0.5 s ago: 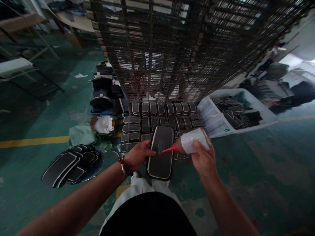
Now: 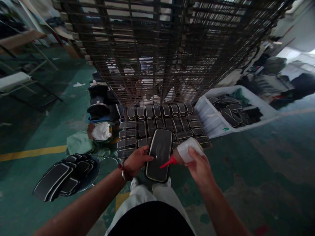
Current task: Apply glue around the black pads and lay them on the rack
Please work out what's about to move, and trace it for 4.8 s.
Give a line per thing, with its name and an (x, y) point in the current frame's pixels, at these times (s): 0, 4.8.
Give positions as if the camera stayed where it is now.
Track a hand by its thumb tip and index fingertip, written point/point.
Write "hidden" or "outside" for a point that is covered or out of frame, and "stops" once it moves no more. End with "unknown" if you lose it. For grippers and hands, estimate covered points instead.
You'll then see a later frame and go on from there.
black pad with white edging: (159, 155) (195, 115)
left hand: (156, 161)/(157, 151) (196, 118)/(195, 111)

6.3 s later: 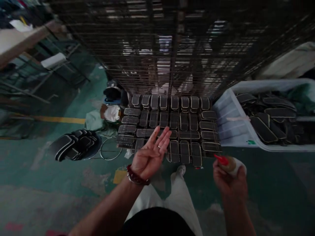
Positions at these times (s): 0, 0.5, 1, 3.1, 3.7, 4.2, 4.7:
glue bottle with red nozzle: (231, 166) (81, 133) (37, 141) hidden (110, 165) (105, 171) (91, 165)
black pad with white edging: (63, 145) (63, 145) (63, 145) (66, 147) (67, 147) (58, 149) (56, 157)
left hand: (157, 158)/(158, 128) (46, 147)/(58, 138) (9, 148)/(9, 140) (54, 156)/(52, 145) (53, 154)/(53, 146) (45, 149)/(45, 148) unknown
right hand: (240, 165)/(230, 160) (84, 131)/(84, 127) (30, 139)/(47, 133) unknown

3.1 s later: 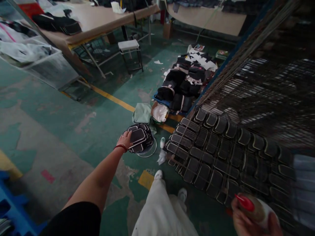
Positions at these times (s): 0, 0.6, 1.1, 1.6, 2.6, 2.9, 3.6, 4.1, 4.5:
glue bottle with red nozzle: hidden (260, 223) outside outside hidden hidden hidden hidden hidden
black pad with white edging: (135, 136) (136, 136) (134, 138) (149, 154) outside outside outside outside outside
left hand: (133, 145)/(132, 132) (132, 142)/(132, 133) (134, 137)/(133, 136) unknown

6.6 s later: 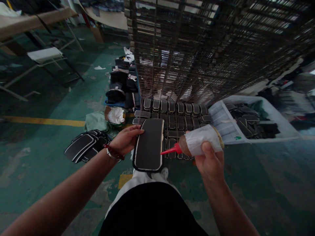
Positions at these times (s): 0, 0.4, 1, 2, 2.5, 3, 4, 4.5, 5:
glue bottle with red nozzle: (200, 142) (204, 144) (210, 142) (203, 133) (206, 136) (204, 147) (265, 128) (186, 152) (176, 149)
black pad with white edging: (150, 144) (148, 140) (154, 135) (152, 135) (151, 135) (156, 131) (144, 130) (162, 128) (165, 130)
right hand: (204, 142)/(204, 130) (207, 144)/(207, 134) (215, 142)/(220, 131) (208, 132)/(207, 123) (211, 136)/(210, 127) (208, 148)/(212, 137) (299, 130)/(274, 118) (194, 149)/(187, 144) (183, 146)/(178, 142)

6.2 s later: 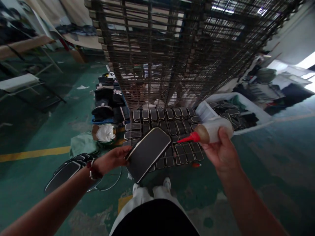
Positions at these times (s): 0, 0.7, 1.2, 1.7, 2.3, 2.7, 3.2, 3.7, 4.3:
glue bottle with red nozzle: (213, 132) (206, 136) (201, 139) (195, 145) (188, 152) (185, 156) (183, 159) (179, 151) (183, 143)
black pad with white edging: (148, 154) (149, 157) (149, 156) (148, 157) (146, 158) (143, 157) (142, 153) (144, 150) (156, 154)
left hand: (128, 165)/(134, 146) (132, 170)/(136, 158) (135, 168)/(141, 158) (134, 169)/(141, 156) (134, 167)/(142, 153) (135, 162)/(142, 151) (135, 157)/(139, 148) (141, 159)/(142, 149) (151, 168)/(153, 155)
right hand: (221, 127)/(216, 124) (211, 132)/(209, 129) (207, 134)/(204, 132) (199, 141)/(198, 137) (191, 149)/(192, 144) (187, 156)/(189, 146) (186, 162)/(189, 148) (184, 144)/(181, 144) (183, 144)/(189, 135)

